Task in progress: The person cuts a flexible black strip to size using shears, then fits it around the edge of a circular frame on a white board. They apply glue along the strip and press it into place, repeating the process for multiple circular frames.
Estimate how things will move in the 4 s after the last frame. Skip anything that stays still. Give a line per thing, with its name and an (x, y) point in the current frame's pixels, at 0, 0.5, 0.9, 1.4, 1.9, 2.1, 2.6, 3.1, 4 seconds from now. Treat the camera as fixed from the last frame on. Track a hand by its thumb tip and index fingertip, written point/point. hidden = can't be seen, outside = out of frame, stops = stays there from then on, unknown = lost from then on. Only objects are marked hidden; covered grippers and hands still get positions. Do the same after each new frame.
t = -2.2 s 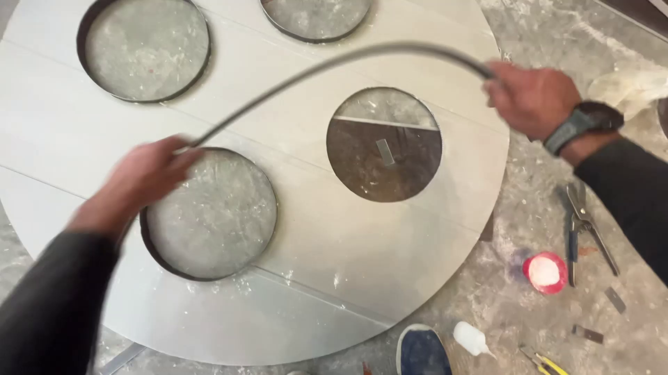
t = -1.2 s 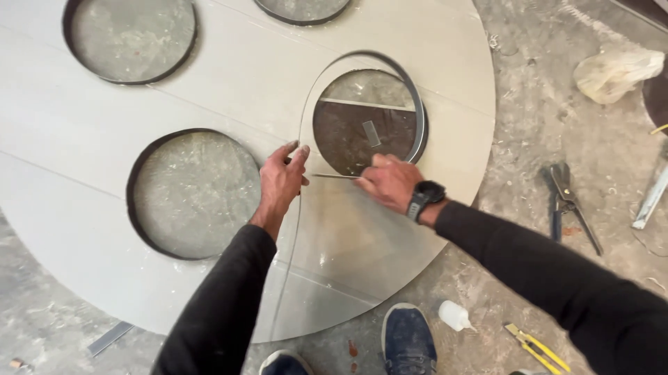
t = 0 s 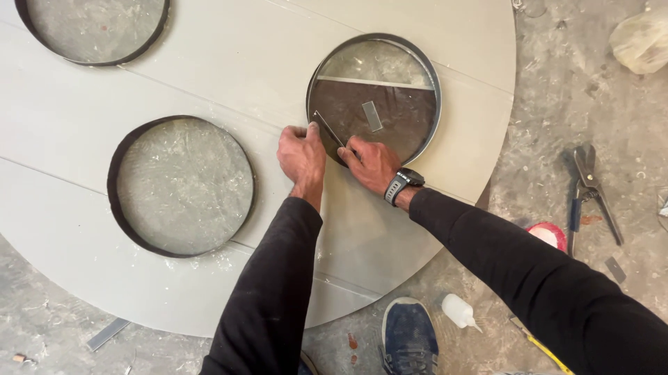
flexible black strip: (395, 39) (399, 36) (400, 37) (401, 37) (316, 79) (326, 95) (318, 119) (320, 154) (322, 180)
metal shears with dark handle: (589, 185) (589, 185) (589, 185) (589, 185) (589, 185) (589, 185) (588, 209) (316, 313) (277, 305)
left hand: (314, 126)/(309, 132) (316, 137)/(309, 134) (320, 158)/(314, 167) (314, 163)/(309, 167) (288, 180)/(289, 183) (292, 197)/(299, 199) (292, 200)/(295, 186) (293, 230)/(285, 191) (301, 238)/(283, 199)
right hand: (341, 152)/(352, 158) (339, 154)/(351, 159) (339, 154)/(350, 160) (341, 159)/(352, 161) (582, 142)/(586, 114) (574, 220)/(581, 214) (578, 220)/(604, 217) (406, 265)/(404, 258) (383, 260)/(360, 250)

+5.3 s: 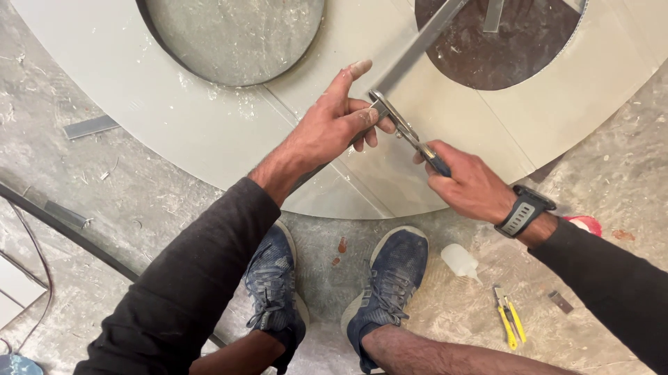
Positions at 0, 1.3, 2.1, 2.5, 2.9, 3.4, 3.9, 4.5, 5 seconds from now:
flexible black strip: (423, 42) (457, 6) outside outside outside outside outside (527, 22) (330, 98)
metal shears with dark handle: (405, 129) (661, 142) outside outside outside (640, 89) (613, 112) (663, 102) outside
black strip offcut: (308, 177) (67, 119) stops
left hand: (374, 111)/(370, 63) (368, 102)/(383, 96) (405, 59)/(420, 49) (445, 25)/(435, 17) (430, 44)/(437, 28) (361, 103)/(362, 92) (345, 134)/(352, 127) (339, 155)/(354, 152) (132, 234)/(128, 224)
right hand: (439, 178)/(420, 163) (588, 189)/(598, 184) (559, 168)/(560, 154) (543, 165)/(544, 148) (526, 158)/(522, 148) (493, 141)/(498, 116) (466, 151)/(473, 122) (485, 140)/(490, 111) (562, 43)/(558, 22)

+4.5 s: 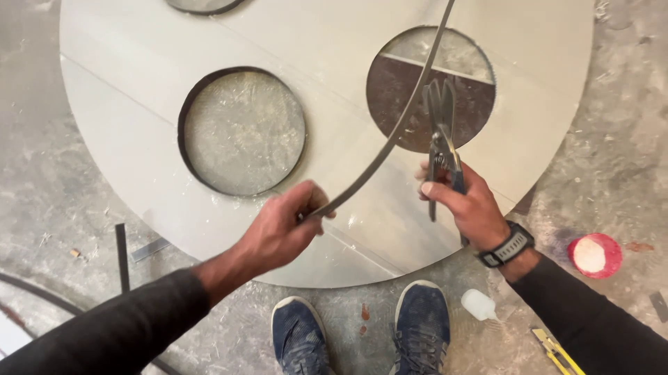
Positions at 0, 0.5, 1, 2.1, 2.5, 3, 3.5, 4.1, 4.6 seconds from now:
flexible black strip: (409, 109) (318, 182) (254, 250) (221, 249) (219, 253) (223, 253) (226, 255) stops
metal shears with dark handle: (443, 146) (472, 79) (431, 184) (428, 209) (424, 200) (426, 200) (427, 199) stops
left hand: (315, 220)/(326, 216) (175, 323)/(172, 315) (209, 249)/(211, 233) (384, 175)/(392, 176) (388, 181)/(396, 185) (391, 184)/(399, 189) (393, 184)/(402, 188) stops
right hand: (424, 185)/(424, 164) (441, 114)/(435, 102) (421, 216)/(412, 206) (428, 243)/(422, 226) (430, 241)/(423, 214) (433, 240)/(425, 223) (438, 240)/(426, 216) (439, 238)/(426, 214) (442, 241)/(430, 219)

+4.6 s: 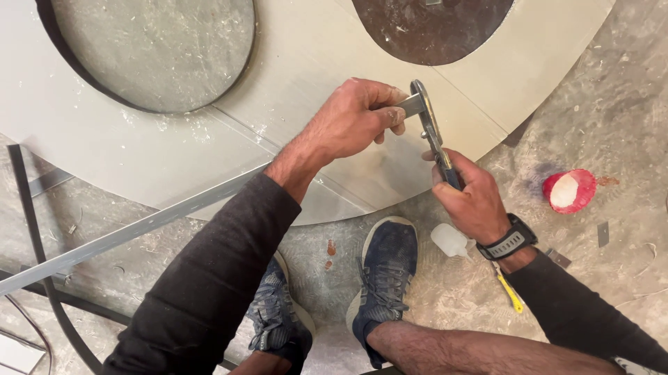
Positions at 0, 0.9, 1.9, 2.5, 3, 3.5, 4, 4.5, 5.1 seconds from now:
flexible black strip: (157, 220) (140, 248) (164, 220) (330, 140) (221, 169) (206, 182) outside outside outside
metal shears with dark handle: (433, 135) (580, 82) (589, 89) stops
left hand: (395, 116)/(406, 119) (409, 111)/(409, 103) (408, 127)/(400, 114) (325, 174)/(315, 155) outside outside outside outside outside
right hand: (438, 189)/(426, 160) (561, 103)/(563, 104) (578, 97)/(627, 88) (457, 94)/(449, 77) (513, 124)/(501, 120) (458, 155)/(449, 154) (424, 70)/(411, 63) (417, 53)/(412, 56) (472, 34)/(463, 31)

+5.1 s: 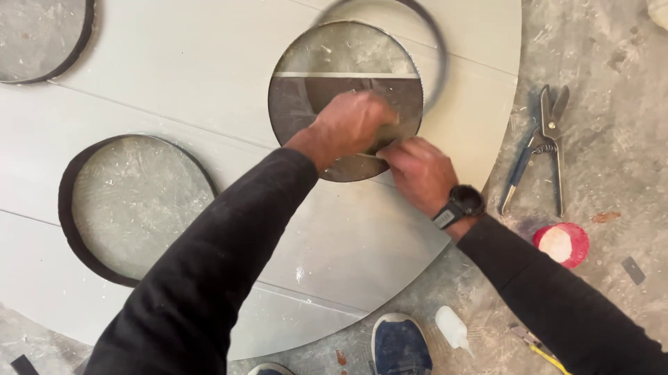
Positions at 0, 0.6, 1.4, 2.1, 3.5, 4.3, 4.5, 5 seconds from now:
flexible black strip: (402, 3) (354, 15) (368, 21) (369, 13) (379, 12) (370, 8) (356, 11) (387, 3)
left hand: (378, 120)/(385, 126) (375, 133)/(384, 129) (318, 179)/(317, 179) (334, 187)/(338, 188) (341, 184)/(339, 185) (365, 183)/(365, 181) (369, 181)/(371, 178) (373, 179)/(377, 170)
right hand: (389, 159)/(381, 159) (354, 177)/(345, 180) (350, 182)/(345, 183) (358, 187)/(356, 171) (359, 249)/(362, 216) (358, 251)/(361, 216) (359, 248)/(363, 216) (362, 247)/(367, 218)

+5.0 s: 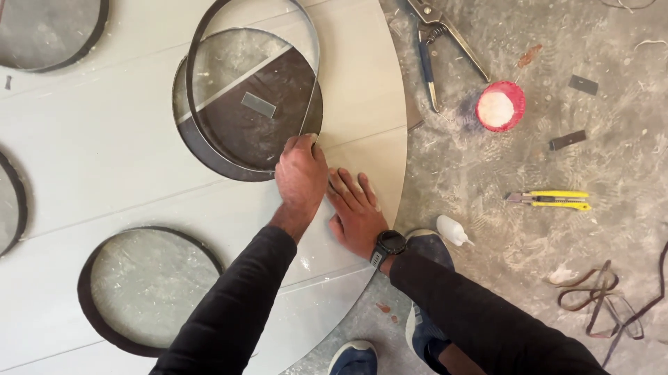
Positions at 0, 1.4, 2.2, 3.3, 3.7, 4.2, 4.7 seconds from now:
flexible black strip: (219, 5) outside outside outside outside outside outside
right hand: (338, 211)/(324, 186) (366, 222)/(330, 193) (355, 201)/(341, 189) (480, 103)/(479, 103) (331, 135)/(337, 132) (322, 135)/(330, 134) (328, 135)/(326, 129)

